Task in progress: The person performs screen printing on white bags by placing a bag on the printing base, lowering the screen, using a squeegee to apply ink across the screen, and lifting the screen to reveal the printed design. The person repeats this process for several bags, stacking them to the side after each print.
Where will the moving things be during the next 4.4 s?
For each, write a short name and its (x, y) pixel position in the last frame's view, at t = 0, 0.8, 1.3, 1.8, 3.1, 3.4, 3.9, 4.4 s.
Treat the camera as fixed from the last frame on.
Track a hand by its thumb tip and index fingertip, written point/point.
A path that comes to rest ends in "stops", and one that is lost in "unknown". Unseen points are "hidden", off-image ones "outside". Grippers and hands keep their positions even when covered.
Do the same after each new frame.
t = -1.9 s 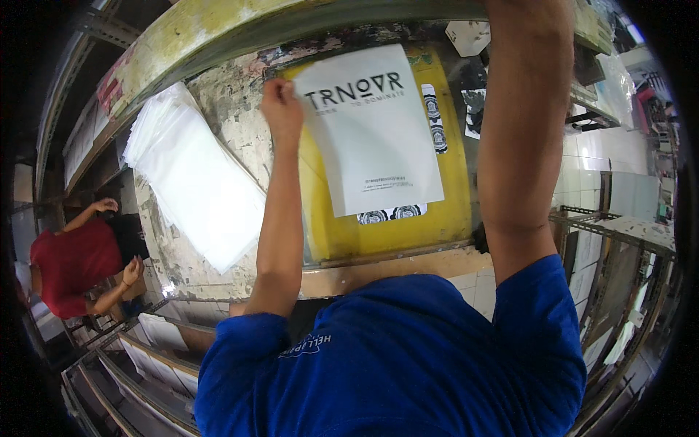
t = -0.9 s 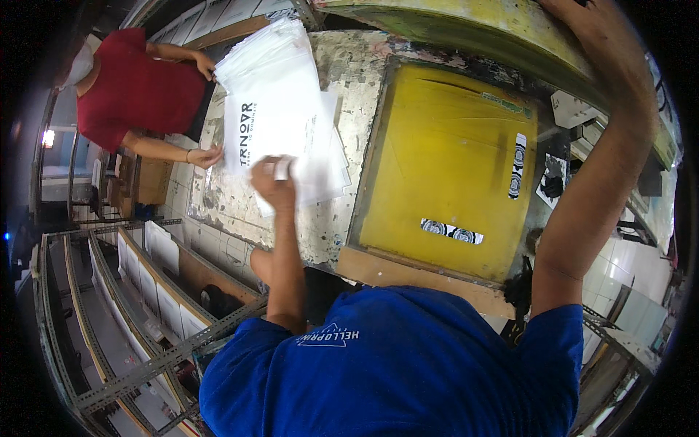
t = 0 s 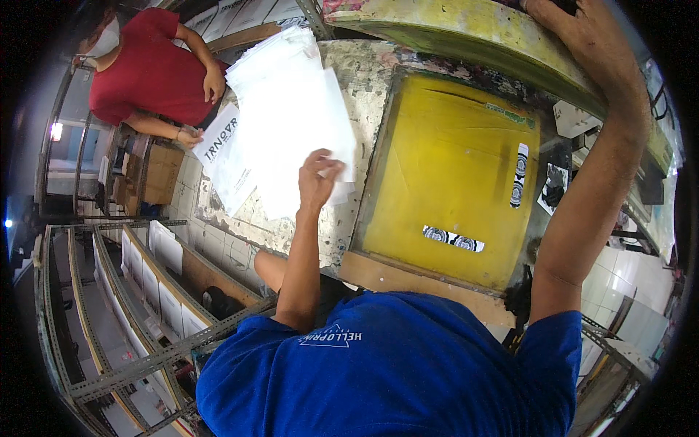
white bag: (306, 140) (468, 160) (468, 167) (462, 190) (462, 190) hidden hidden hidden
paint-stained printing screen frame: (475, 33) (515, 56) (511, 64) (476, 124) (468, 130) (469, 158) (466, 156) (458, 161)
red ink-stained squeegee: hidden hidden hidden (487, 90) (481, 102) (463, 201) (465, 203) (478, 94)
left hand: (344, 169)/(341, 165) (474, 209)/(485, 180) (475, 218)/(486, 188) (402, 173)/(368, 126) (423, 212)/(407, 164) (393, 231)/(360, 184) (388, 239)/(373, 210) (389, 245)/(372, 215)
right hand: (526, 3)/outside (543, 3)/outside (548, 13)/outside (505, 114)/(494, 59) (517, 121)/(512, 69) (472, 213)/(466, 176) (455, 212)/(451, 174) (472, 101)/(464, 69)

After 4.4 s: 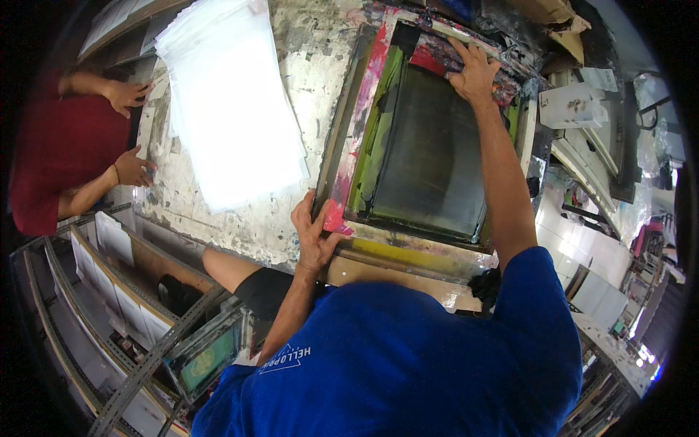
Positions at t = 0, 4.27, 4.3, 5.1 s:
white bag: hidden (414, 123) (420, 125) (441, 148)
paint-stained printing screen frame: (431, 142) (560, 78) (564, 83) (583, 124)
left hand: (350, 233)/(330, 200) (429, 174)/(437, 141) (433, 177)/(443, 143) (446, 204)/(460, 173)

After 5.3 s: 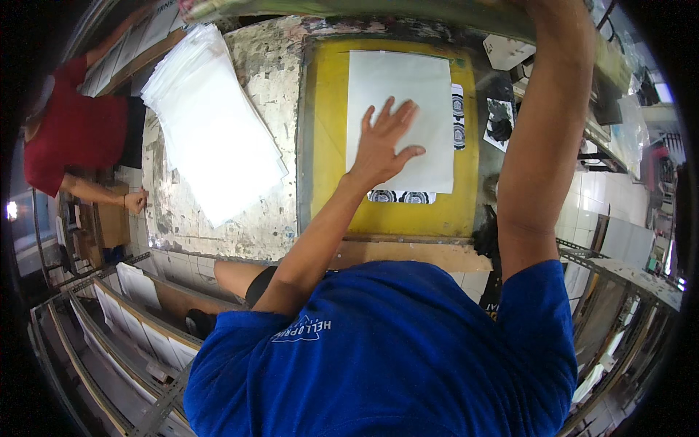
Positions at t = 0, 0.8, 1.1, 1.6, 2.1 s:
paint-stained printing screen frame: (399, 9) (401, 106) (401, 108) (400, 111) (400, 116)
red ink-stained squeegee: hidden (408, 174) (410, 98) (404, 29) (403, 23)
left hand: (421, 154)/(411, 109) (343, 211)/(314, 182) (341, 211)/(316, 187) (342, 216)/(315, 191) (334, 213)/(302, 191)
right hand: outside (403, 183)/(387, 145) (408, 108)/(391, 73) (395, 30)/(379, 2) (423, 122)/(415, 69)

